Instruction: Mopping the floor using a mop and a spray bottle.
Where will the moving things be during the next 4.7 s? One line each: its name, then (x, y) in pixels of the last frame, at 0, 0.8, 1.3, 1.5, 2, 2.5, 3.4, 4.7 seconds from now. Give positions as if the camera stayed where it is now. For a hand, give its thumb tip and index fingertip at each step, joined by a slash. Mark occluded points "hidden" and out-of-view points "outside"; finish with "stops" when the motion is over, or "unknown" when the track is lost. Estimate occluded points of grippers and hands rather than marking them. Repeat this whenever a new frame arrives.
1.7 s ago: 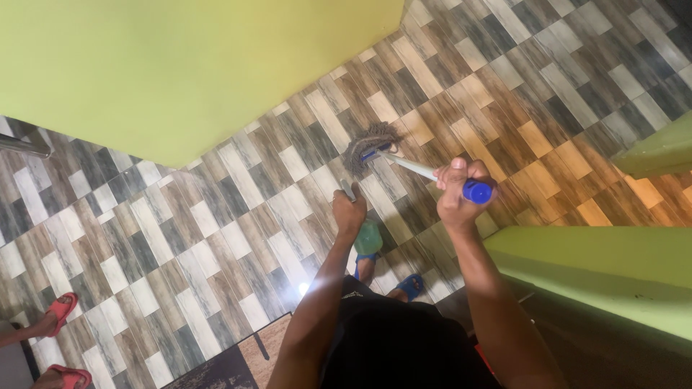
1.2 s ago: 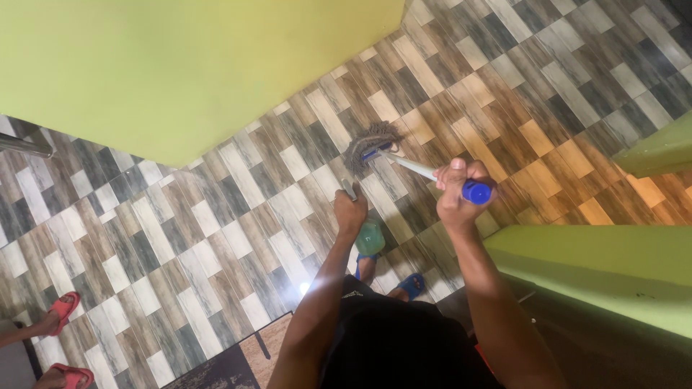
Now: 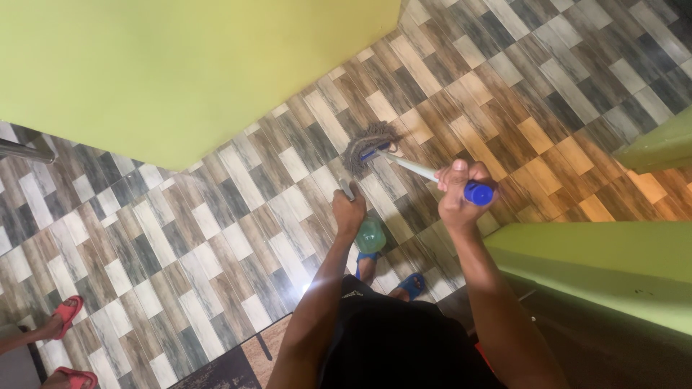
mop with grey head and blue grip: (413, 166) (440, 190) (540, 275) (541, 262) (421, 138) (396, 92) (572, 282) (408, 126)
green spray bottle: (368, 228) (425, 211) (539, 294) (545, 289) (416, 166) (400, 139) (543, 275) (410, 158)
left hand: (355, 182)/(349, 196) (452, 217)/(450, 179) (544, 309)/(560, 280) (546, 304)/(567, 272) (438, 178)/(449, 152) (403, 141)/(402, 111) (547, 292)/(564, 262) (416, 167)/(418, 143)
right hand: (460, 162)/(454, 179) (539, 237)/(526, 260) (677, 329)/(660, 359) (685, 332)/(663, 342) (512, 200)/(498, 218) (433, 131)/(428, 136) (627, 286)/(625, 294) (453, 188)/(448, 187)

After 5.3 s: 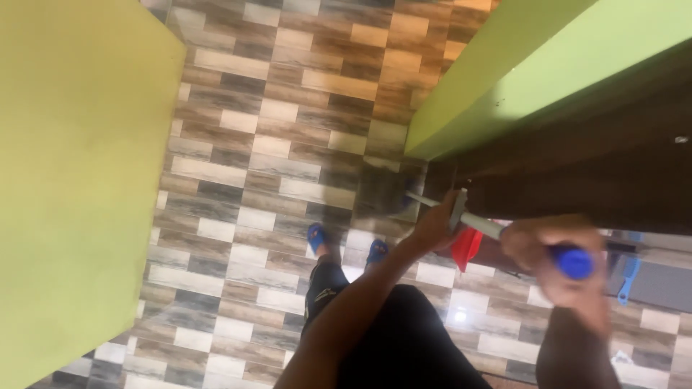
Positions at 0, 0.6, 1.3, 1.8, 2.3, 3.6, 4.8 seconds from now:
mop with grey head and blue grip: (432, 204) (316, 208) (162, 208) (278, 213) (414, 236) (155, 214) (419, 315)
green spray bottle: (455, 212) (363, 210) (209, 227) (313, 210) (432, 244) (202, 231) (444, 306)
left hand: (463, 221)/(456, 189) (374, 220)/(368, 189) (219, 227)/(200, 209) (325, 213)/(304, 188) (445, 254)/(442, 220) (211, 230)/(195, 209) (455, 317)/(449, 284)
right hand: (530, 242)/(526, 242) (452, 243)/(432, 231) (211, 230)/(215, 240) (359, 228)/(357, 225) (451, 275)/(449, 290) (206, 230)/(207, 240) outside

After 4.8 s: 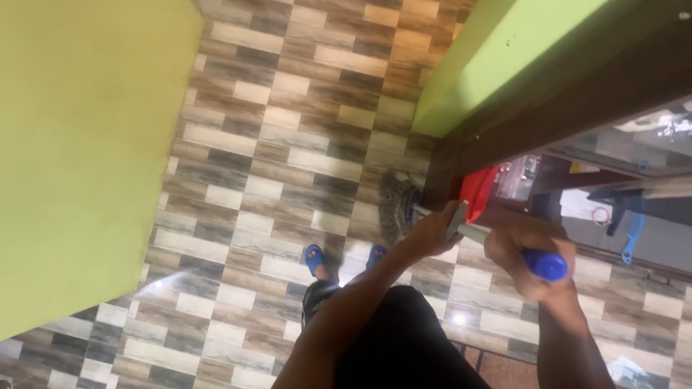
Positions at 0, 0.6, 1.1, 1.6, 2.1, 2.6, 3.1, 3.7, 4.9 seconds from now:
mop with grey head and blue grip: (432, 214) (273, 203) (179, 191) (259, 202) (362, 218) (283, 218) (169, 208) (323, 213) (211, 215)
green spray bottle: (454, 223) (282, 221) (216, 224) (279, 221) (396, 222) (325, 221) (206, 226) (360, 220) (230, 236)
left hand: (465, 232)/(460, 201) (316, 215)/(302, 189) (222, 223)/(209, 206) (304, 209)/(286, 182) (405, 230)/(399, 199) (334, 228)/(324, 197) (219, 224)/(196, 209) (370, 224)/(353, 194) (257, 226)/(246, 204)
right hand: (522, 259)/(534, 266) (343, 226)/(355, 242) (226, 197)/(232, 210) (341, 208)/(338, 211) (420, 246)/(435, 264) (369, 255)/(370, 261) (216, 224)/(219, 233) (406, 226)/(400, 232) (252, 252)/(252, 242)

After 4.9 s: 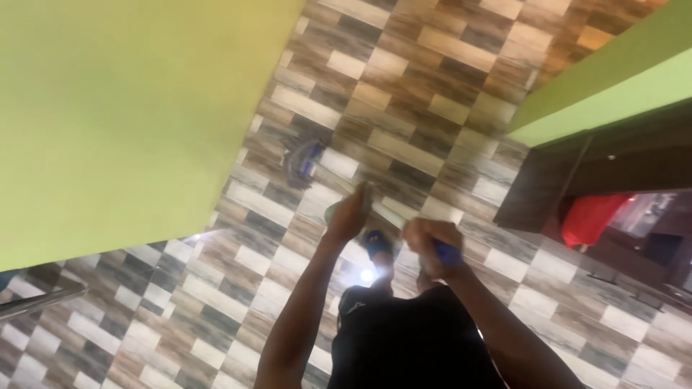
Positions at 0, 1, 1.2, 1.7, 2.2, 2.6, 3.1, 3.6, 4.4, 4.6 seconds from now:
mop with grey head and blue grip: (348, 189) (468, 289) (548, 356) outside (332, 266) (254, 230) (381, 291) (534, 364) outside outside
green spray bottle: (342, 211) (486, 288) (552, 347) (529, 348) (328, 272) (278, 252) (398, 291) (524, 367) (524, 380) outside
left hand: (368, 207)/(365, 183) (498, 303)/(491, 269) (561, 367)/(564, 330) (535, 370)/(545, 337) (356, 267)/(352, 246) (285, 252)/(272, 234) (408, 292)/(406, 280) (527, 388)/(548, 363) (537, 387)/(537, 363) outside/(545, 379)
right hand: (422, 239)/(418, 229) outside outside outside (407, 346)/(402, 346) (285, 284)/(284, 288) outside outside outside outside

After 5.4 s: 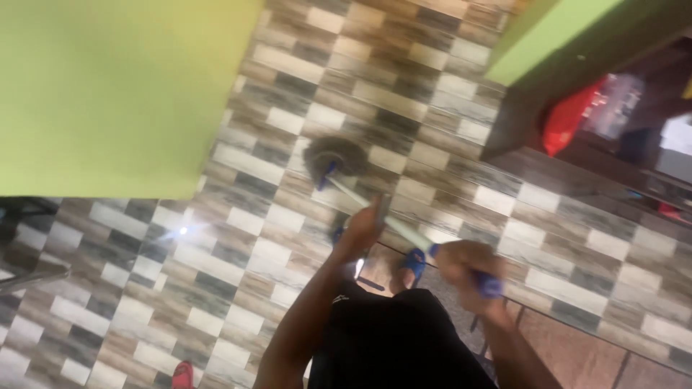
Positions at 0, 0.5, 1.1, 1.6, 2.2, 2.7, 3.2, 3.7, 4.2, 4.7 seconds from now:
mop with grey head and blue grip: (365, 205) (304, 171) (410, 212) (307, 193) (347, 210) (490, 278) (356, 248) (280, 220) (419, 277) (372, 279)
green spray bottle: (382, 212) (335, 186) (438, 230) (333, 208) (378, 223) (506, 274) (354, 254) (306, 239) (443, 266) (369, 256)
left hand: (383, 222)/(382, 196) (341, 184)/(334, 168) (444, 245)/(454, 227) (341, 213)/(339, 184) (384, 229)/(375, 200) (514, 290)/(516, 267) (385, 248)/(380, 234) (314, 246)/(298, 216) (447, 280)/(444, 245) (381, 267)/(380, 236)
right hand: (464, 273)/(460, 279) (452, 206)/(440, 210) (470, 271)/(482, 296) (370, 235)/(377, 247) (508, 282)/(498, 286) (636, 362)/(631, 379) (432, 318)/(439, 328) (335, 264)/(330, 259) (534, 342)/(521, 350) (431, 343)/(427, 338)

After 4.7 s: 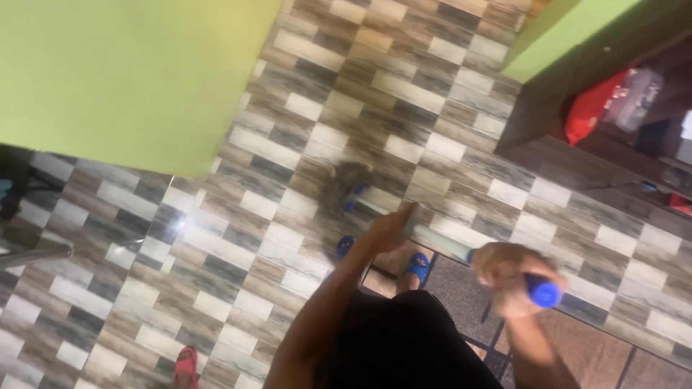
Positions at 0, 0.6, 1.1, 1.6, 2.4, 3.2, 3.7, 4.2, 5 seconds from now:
mop with grey head and blue grip: (424, 234) (282, 171) (398, 229) (373, 221) (289, 224) (355, 299) (129, 295) (22, 269) outside
green spray bottle: (410, 221) (317, 199) (418, 230) (392, 230) (317, 229) (356, 271) (187, 276) (25, 338) outside
left hand: (421, 232)/(421, 202) (322, 200)/(316, 179) (423, 238)/(427, 222) (398, 242)/(400, 212) (323, 228)/(309, 210) (365, 280)/(357, 252) (196, 274)/(176, 260) (26, 325)/outside outside
right hand: (507, 275)/(500, 274) (335, 214)/(337, 222) (486, 263)/(495, 298) (450, 271)/(445, 286) (365, 260)/(356, 262) (392, 346)/(405, 356) (137, 347)/(163, 347) (75, 264)/(86, 271) outside

